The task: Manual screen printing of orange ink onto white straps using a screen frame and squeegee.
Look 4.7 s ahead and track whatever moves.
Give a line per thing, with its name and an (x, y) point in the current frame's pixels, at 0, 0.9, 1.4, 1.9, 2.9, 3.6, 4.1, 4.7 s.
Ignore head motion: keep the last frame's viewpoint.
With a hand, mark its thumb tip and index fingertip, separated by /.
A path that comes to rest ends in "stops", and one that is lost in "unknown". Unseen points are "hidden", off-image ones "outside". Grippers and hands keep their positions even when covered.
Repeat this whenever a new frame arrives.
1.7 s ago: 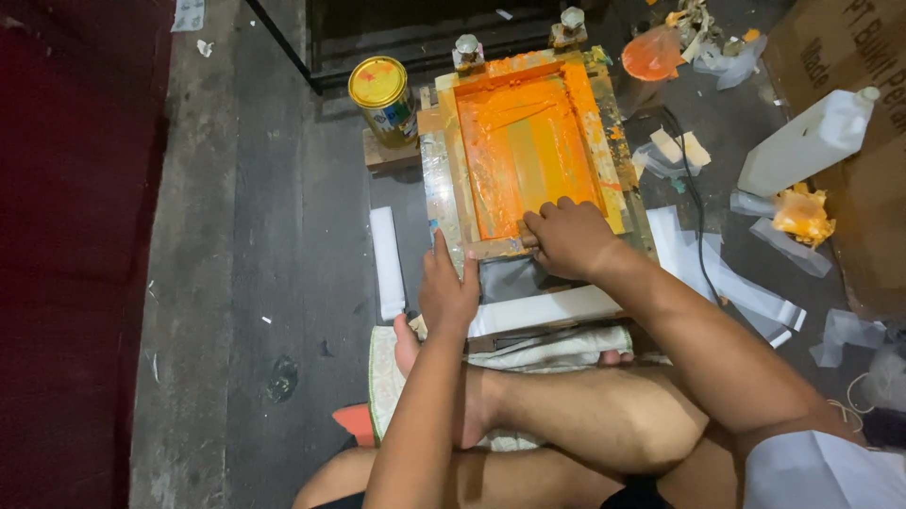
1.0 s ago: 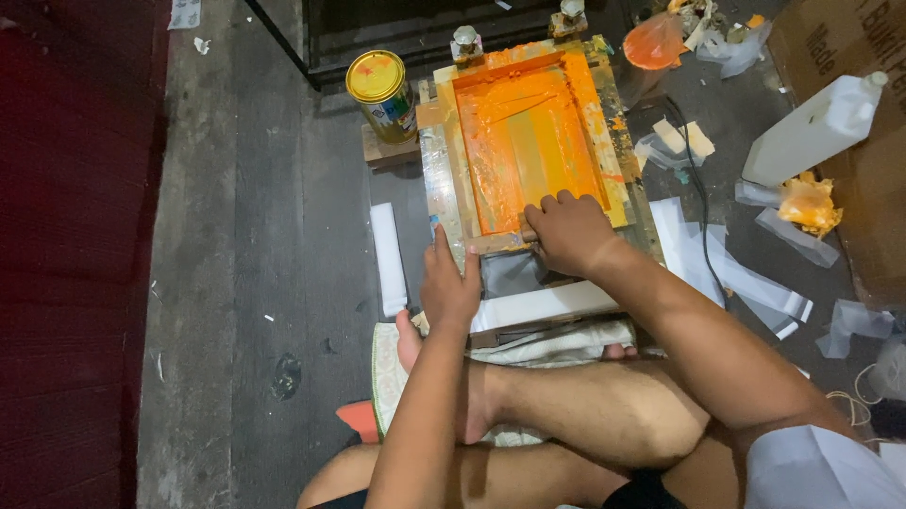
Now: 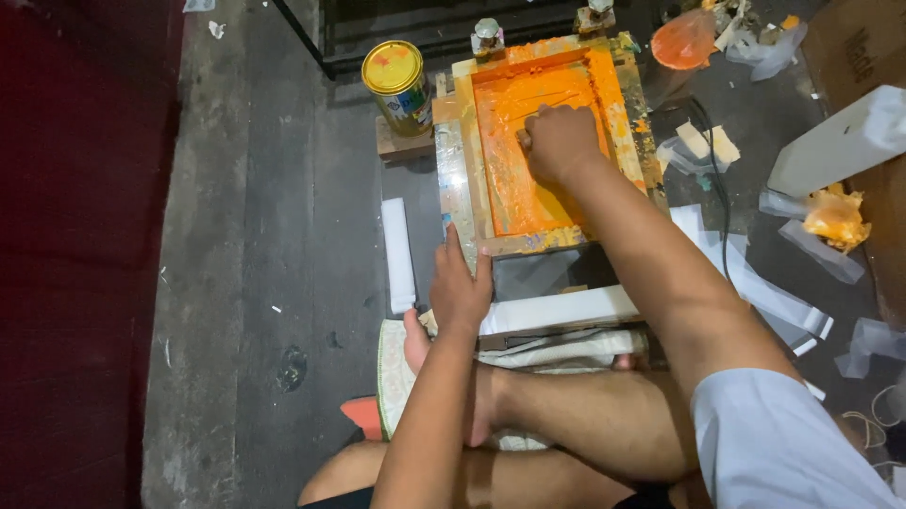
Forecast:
wooden squeegee: (548, 136) (554, 161) (547, 147) (561, 215) (558, 222) (537, 146) (562, 221) (555, 173)
right hand: (532, 142)/(533, 132) (544, 175)/(548, 165) (542, 181)/(533, 136) (558, 228)/(563, 220) (547, 239)/(554, 232) (523, 163)/(521, 143) (551, 238)/(551, 236) (544, 197)/(532, 157)

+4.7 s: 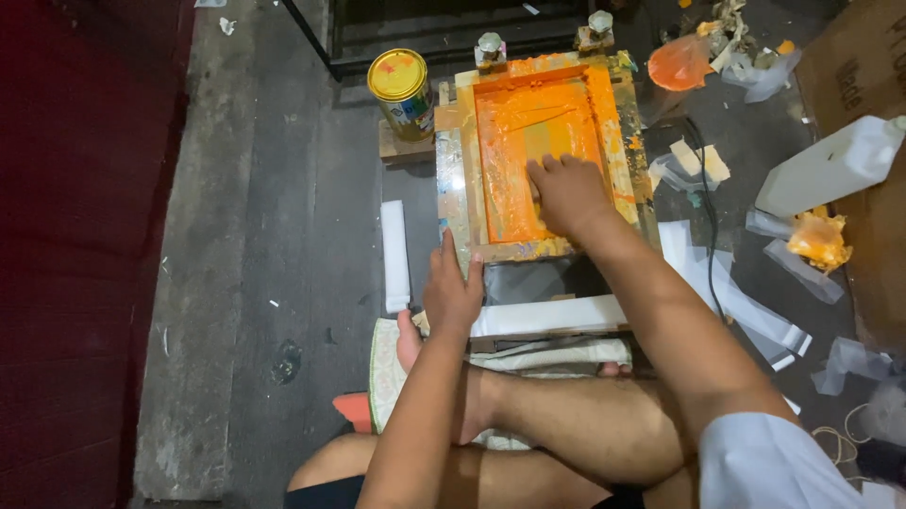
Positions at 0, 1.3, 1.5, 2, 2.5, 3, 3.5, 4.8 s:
wooden squeegee: (556, 184) (653, 236) (657, 237) (686, 187) (683, 177) (697, 189) (689, 215) (676, 225)
wooden screen frame with orange ink: (542, 156) (542, 156) (546, 160) (547, 133) (546, 131) (555, 139) (564, 149) (610, 190)
translucent white strap: hidden hidden hidden (563, 247) (561, 244) (563, 256) (559, 302) (618, 289)
left hand: (478, 256)/(447, 232) (474, 269)/(452, 239) (469, 275)/(451, 240) (459, 272)/(439, 241) (566, 271)/(550, 237) (532, 290)/(537, 272) (470, 328)/(491, 312) (543, 324)/(520, 287)
right hand: (545, 206)/(534, 167) (614, 265)/(614, 202) (613, 261)/(613, 212) (613, 214)/(687, 170) (615, 204)/(701, 158) (617, 216)/(695, 155) (616, 238)/(662, 169) (561, 301)/(542, 262)

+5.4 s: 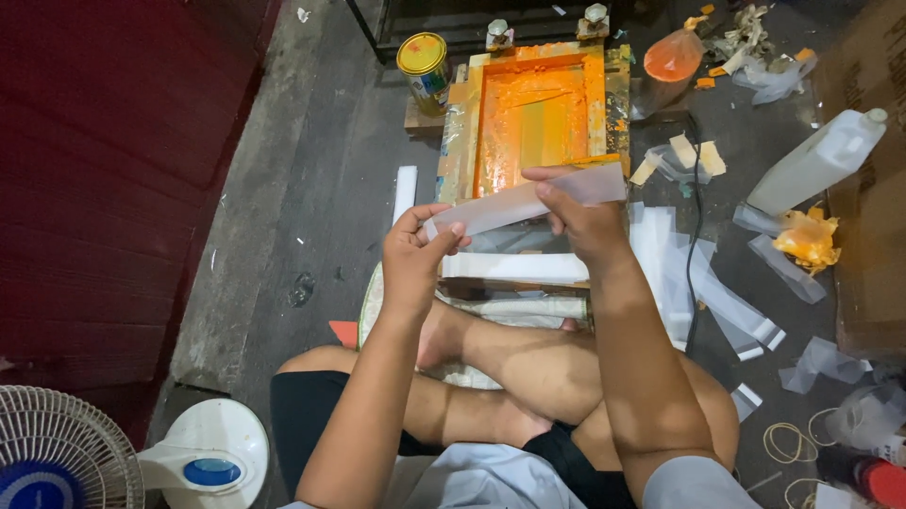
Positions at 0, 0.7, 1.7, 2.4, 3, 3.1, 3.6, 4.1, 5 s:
translucent white strap: (524, 202) (504, 201) (494, 192) (513, 192) (491, 197) (489, 198) (477, 206) (457, 246) (410, 235)
left hand: (459, 229)/(447, 209) (443, 226)/(431, 206) (497, 224)/(481, 184) (552, 167)/(557, 127) (505, 173)/(508, 136) (490, 177)/(494, 138) (388, 216)/(393, 178) (363, 261)/(382, 228) (372, 257)/(365, 248)
right hand: (541, 187)/(528, 174) (583, 167)/(572, 151) (594, 160)/(581, 144) (584, 165)/(570, 152) (585, 161)/(573, 146) (586, 160)/(574, 143) (570, 165)/(561, 150) (545, 209)/(535, 189) (463, 218)/(454, 208)

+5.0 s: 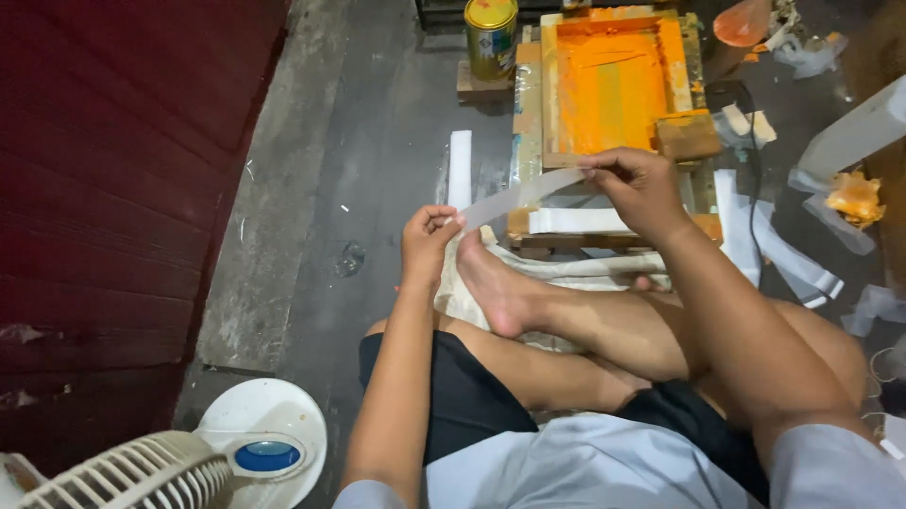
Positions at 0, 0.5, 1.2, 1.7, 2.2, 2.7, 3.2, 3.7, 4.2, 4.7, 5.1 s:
translucent white strap: (521, 194) (478, 156) (450, 162) (450, 165) (439, 171) stops
translucent white strap: hidden hidden hidden hidden hidden hidden hidden hidden (615, 223) (641, 169) (636, 165)
left hand: (465, 220)/(453, 212) (452, 213)/(452, 202) (447, 199)/(452, 197) (451, 201)/(448, 200) (454, 208)/(437, 200) (536, 229)/(535, 209) (558, 244)/(557, 218) (562, 238)/(563, 218) (555, 244)/(555, 220) (579, 172)/(571, 173) (620, 164)/(618, 175)
right hand: (590, 173)/(584, 162) (507, 115)/(504, 117) (464, 133)/(461, 126) (450, 174)/(438, 140) (613, 190)/(608, 158) (655, 229)/(655, 195) (658, 241)/(654, 216) (672, 236)/(662, 216) (677, 223)/(677, 221) (717, 162)/(717, 150) (719, 162)/(724, 151)

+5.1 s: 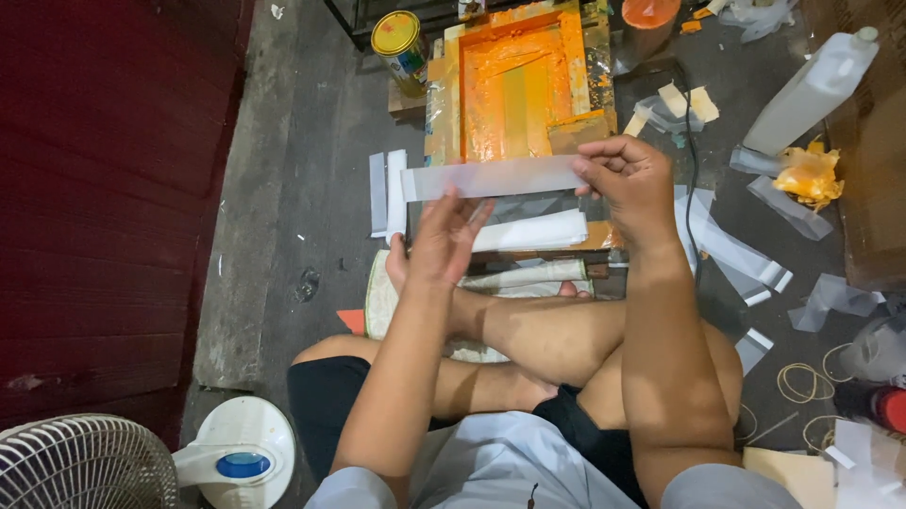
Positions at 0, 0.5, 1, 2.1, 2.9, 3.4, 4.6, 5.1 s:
translucent white strap: (495, 178) (493, 187) (501, 181) (567, 159) (598, 170) (586, 162) (557, 167) (521, 186)
left hand: (450, 187)/(451, 198) (550, 184)/(540, 152) (520, 174)/(520, 159) (482, 183)/(502, 186) (518, 194)/(521, 193) (504, 191)/(506, 193) (489, 209)/(484, 200) (492, 258)/(491, 226)
right hand: (576, 164)/(584, 151) (561, 183)/(570, 169) (580, 167)/(595, 153) (663, 138)/(678, 118) (521, 189)/(529, 177) (566, 158)/(573, 152) (651, 134)/(639, 115) (574, 152)/(573, 124)

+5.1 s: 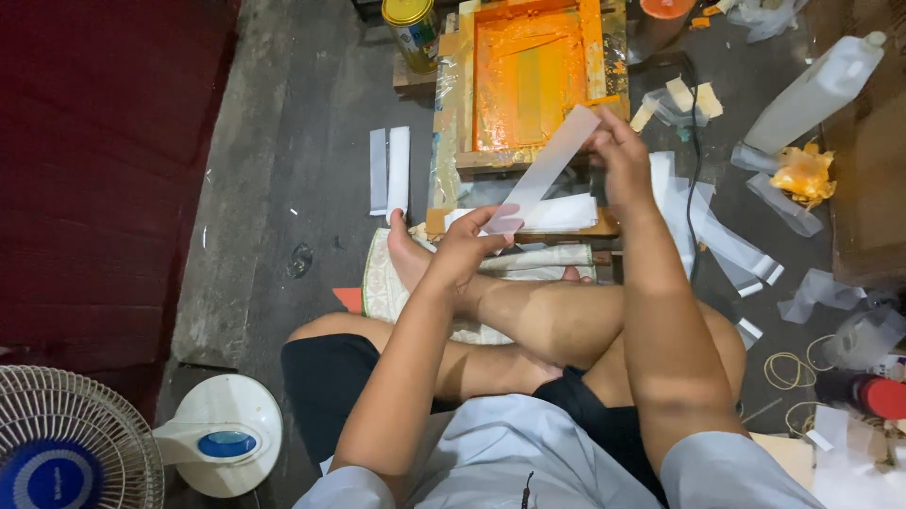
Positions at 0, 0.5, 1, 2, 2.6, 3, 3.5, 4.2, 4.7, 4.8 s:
wooden squeegee: (603, 119) (599, 120) (596, 110) outside outside outside outside (587, 102) (580, 135) (580, 134)
wooden screen frame with orange ink: (531, 81) (531, 81) (528, 71) outside outside outside outside (517, 62) (515, 80) (512, 79)
translucent white strap: (545, 170) (484, 194) (474, 197) (511, 159) (525, 112) (513, 114) (518, 123) (520, 163) hidden hidden
left hand: (513, 241)/(513, 208) (476, 255)/(475, 221) (472, 248)/(470, 217) (514, 205)/(498, 173) (526, 148)/(499, 119) (521, 150)/(507, 138) (526, 167)/(502, 148) (472, 206)/(436, 183) (463, 175)/(446, 156) (461, 176)/(448, 158)
right hand: (599, 138)/(599, 110) (588, 163)/(593, 130) (585, 148)/(592, 115) (566, 40)/outside (558, 41)/outside (560, 42)/outside (564, 48)/outside (569, 155)/(565, 94) (562, 177)/(560, 117) (562, 178)/(559, 118)

